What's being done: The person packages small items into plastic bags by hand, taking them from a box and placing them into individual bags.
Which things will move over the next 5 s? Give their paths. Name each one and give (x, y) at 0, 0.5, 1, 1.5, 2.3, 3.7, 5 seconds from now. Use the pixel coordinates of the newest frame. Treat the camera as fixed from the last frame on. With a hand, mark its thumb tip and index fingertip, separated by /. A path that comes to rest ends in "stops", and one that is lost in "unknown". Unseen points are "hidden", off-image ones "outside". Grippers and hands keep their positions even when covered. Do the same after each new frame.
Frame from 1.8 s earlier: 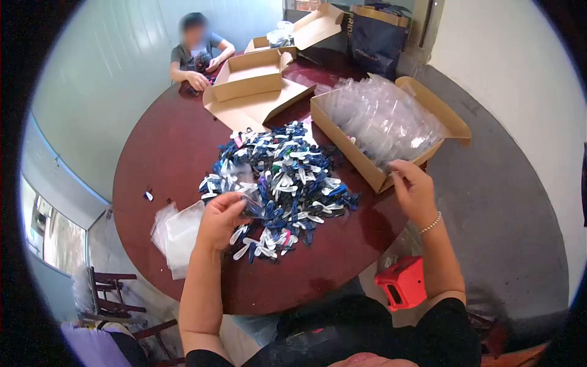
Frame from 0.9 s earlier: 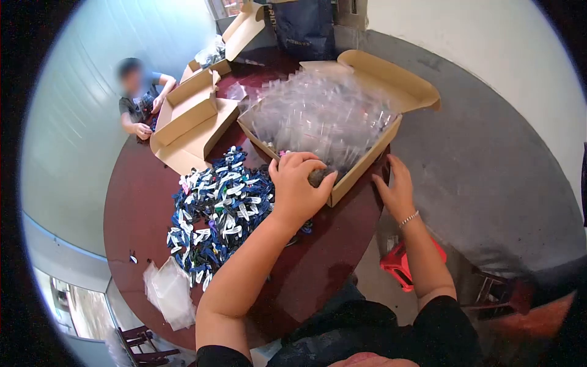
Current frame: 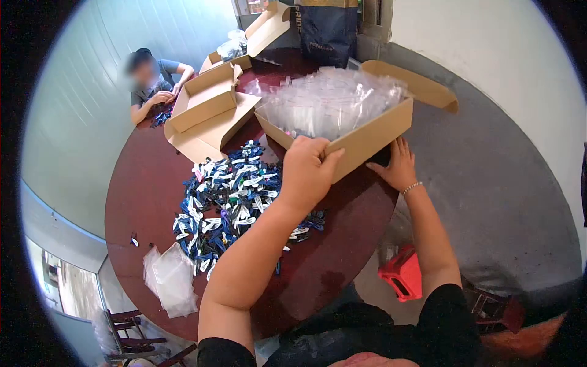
cardboard box of packed bags: (337, 117) (335, 129) stops
black smartphone: (381, 157) (378, 188) (375, 185) (382, 190) (381, 193) (381, 193) (380, 202)
left hand: (339, 153)/(331, 154) (342, 168)/(335, 166) (336, 166)/(328, 163) (333, 164)/(326, 159) stops
right hand: (373, 161)/(396, 134) (376, 204)/(397, 177) (371, 201)/(393, 172) (387, 206)/(401, 182) (399, 211)/(397, 189) (391, 226)/(404, 200) (401, 205)/(404, 204)

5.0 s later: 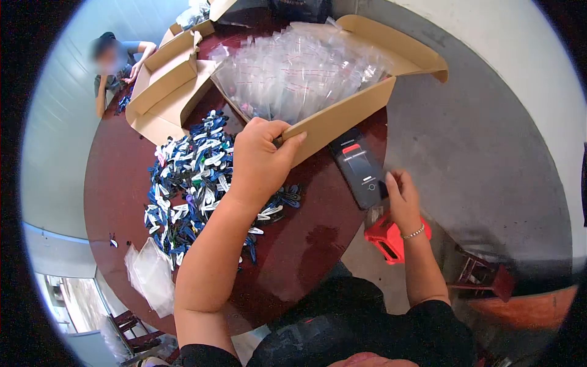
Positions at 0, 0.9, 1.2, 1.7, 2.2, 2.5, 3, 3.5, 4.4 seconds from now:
black smartphone: (360, 172) (364, 186) (375, 196) (385, 196) (251, 214) (195, 220) (203, 221) (205, 223) (225, 224)
left hand: (299, 139)/(290, 133) (303, 143)/(297, 142) (306, 153)/(301, 154) (277, 200)/(275, 184) (216, 230)/(237, 221) (170, 239)/(191, 227) (180, 234)/(202, 223) (183, 235)/(207, 227) (199, 233)/(240, 226)
right hand: (385, 176)/(388, 174) (374, 204)/(364, 200) (389, 210)/(377, 202) (395, 203)/(388, 187) (270, 198)/(232, 200) (206, 200)/(184, 206) (218, 201)/(191, 205) (214, 231)/(198, 212) (215, 214)/(203, 195)

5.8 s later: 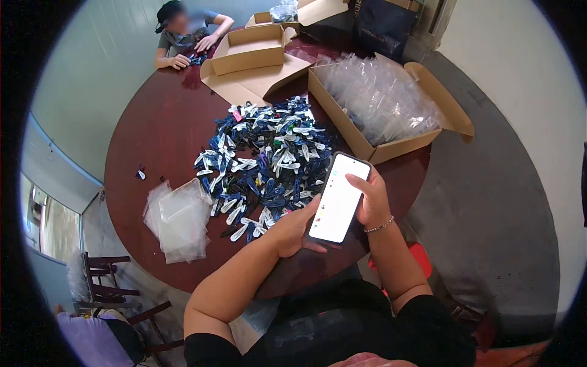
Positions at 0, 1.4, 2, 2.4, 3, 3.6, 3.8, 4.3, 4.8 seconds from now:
black smartphone: (339, 199) (330, 191) (330, 190) (331, 191) (335, 194) (338, 199) (340, 202) (346, 208) (348, 211)
left hand: (318, 194)/(335, 204) (308, 189)/(331, 203) (306, 187)/(331, 200) (307, 188)/(328, 200) (312, 191)/(334, 204) (315, 195)/(335, 204) (318, 196)/(338, 207) (324, 202)/(339, 214) (327, 205)/(341, 221)
right hand: (348, 176)/(349, 164) (342, 193)/(340, 157) (341, 197)/(340, 156) (346, 193)/(342, 156) (366, 165)/(348, 158) (373, 169)/(354, 165) (377, 171)/(356, 168) (384, 179)/(363, 178) (387, 184)/(367, 182)

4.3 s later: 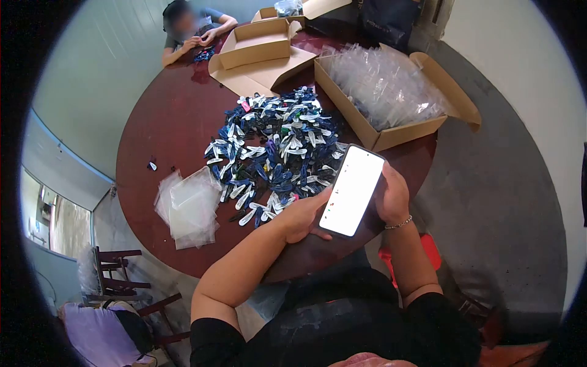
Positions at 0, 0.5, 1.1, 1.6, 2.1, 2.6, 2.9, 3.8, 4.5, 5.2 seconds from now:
black smartphone: (351, 191) (354, 194) (370, 200) (405, 192) (419, 177) (417, 139) hidden hidden hidden hidden
left hand: (330, 185)/(346, 198) (332, 188)/(347, 205) (337, 194)/(345, 216) (351, 205)/(353, 195) (388, 141)/(377, 135) (404, 120)/(390, 122) (407, 129)/(393, 132) (204, 156)/(208, 154) (172, 160)/(175, 161) (167, 161)/(172, 160)
right hand: (388, 163)/(368, 162) (392, 167)/(372, 165) (403, 173)/(385, 170) (437, 175)/(427, 170) (450, 179)/(446, 172) (428, 145)/(431, 135) (421, 140)/(421, 126) (274, 178)/(264, 167) (202, 184)/(199, 183) (210, 218)/(201, 212)

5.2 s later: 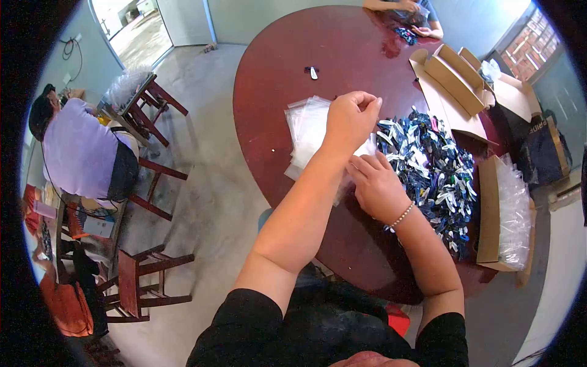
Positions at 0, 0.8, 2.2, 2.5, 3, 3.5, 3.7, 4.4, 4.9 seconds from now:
small clear zip bag: (360, 158) (376, 158) (430, 159) (424, 163) (425, 167) (403, 135) (398, 131) (401, 138) (401, 139)
left hand: (378, 101)/(377, 105) (394, 124)/(385, 130) (414, 172)/(420, 169) (409, 173)/(420, 160) (420, 196)/(433, 167) (411, 161)/(407, 147) (410, 152)/(404, 139) (412, 159)/(408, 147) (413, 158)/(408, 147)
right hand: (355, 185)/(351, 171) (396, 161)/(394, 159) (429, 167)/(431, 162) (420, 174)/(420, 166) (415, 185)/(415, 180) (450, 167)/(449, 160) (425, 185)/(424, 179) (414, 171)/(413, 167) (409, 165)/(408, 158)

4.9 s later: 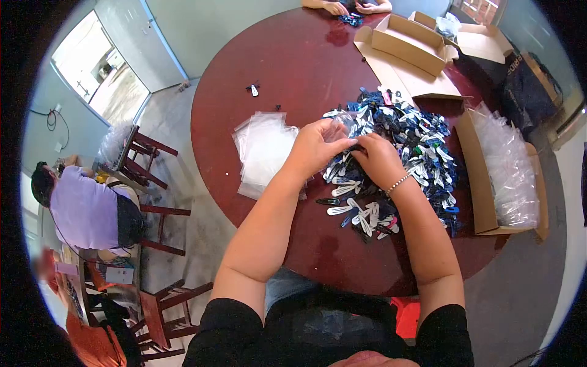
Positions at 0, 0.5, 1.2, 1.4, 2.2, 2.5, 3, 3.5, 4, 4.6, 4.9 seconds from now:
small clear zip bag: (339, 127) (339, 127) (349, 139) (348, 140) (329, 113) (332, 115) (337, 120) (355, 137) (331, 115) (323, 114) (334, 121)
black snap hair clip: hidden (357, 145) (365, 131) hidden hidden hidden hidden hidden hidden hidden hidden
black snap hair clip: hidden hidden hidden hidden hidden hidden (367, 174) (376, 124) hidden hidden hidden
left hand: (352, 142)/(347, 132) (351, 140)/(345, 132) (360, 156)/(357, 141) (362, 157)/(360, 144) (343, 126)/(342, 123) (345, 128)/(345, 127) (349, 134)/(349, 129) (363, 159)/(365, 144) (343, 124)/(354, 119) (320, 105)/(343, 112) (336, 115)/(351, 121)
right hand: (358, 150)/(356, 143) (359, 150)/(358, 144) (363, 138)/(361, 124) (362, 138)/(358, 122) (373, 197)/(367, 189) (373, 194)/(368, 186) (373, 177)/(368, 171) (379, 130)/(377, 124) (378, 129)/(376, 124) (372, 169)/(366, 164) (374, 158)/(374, 151)

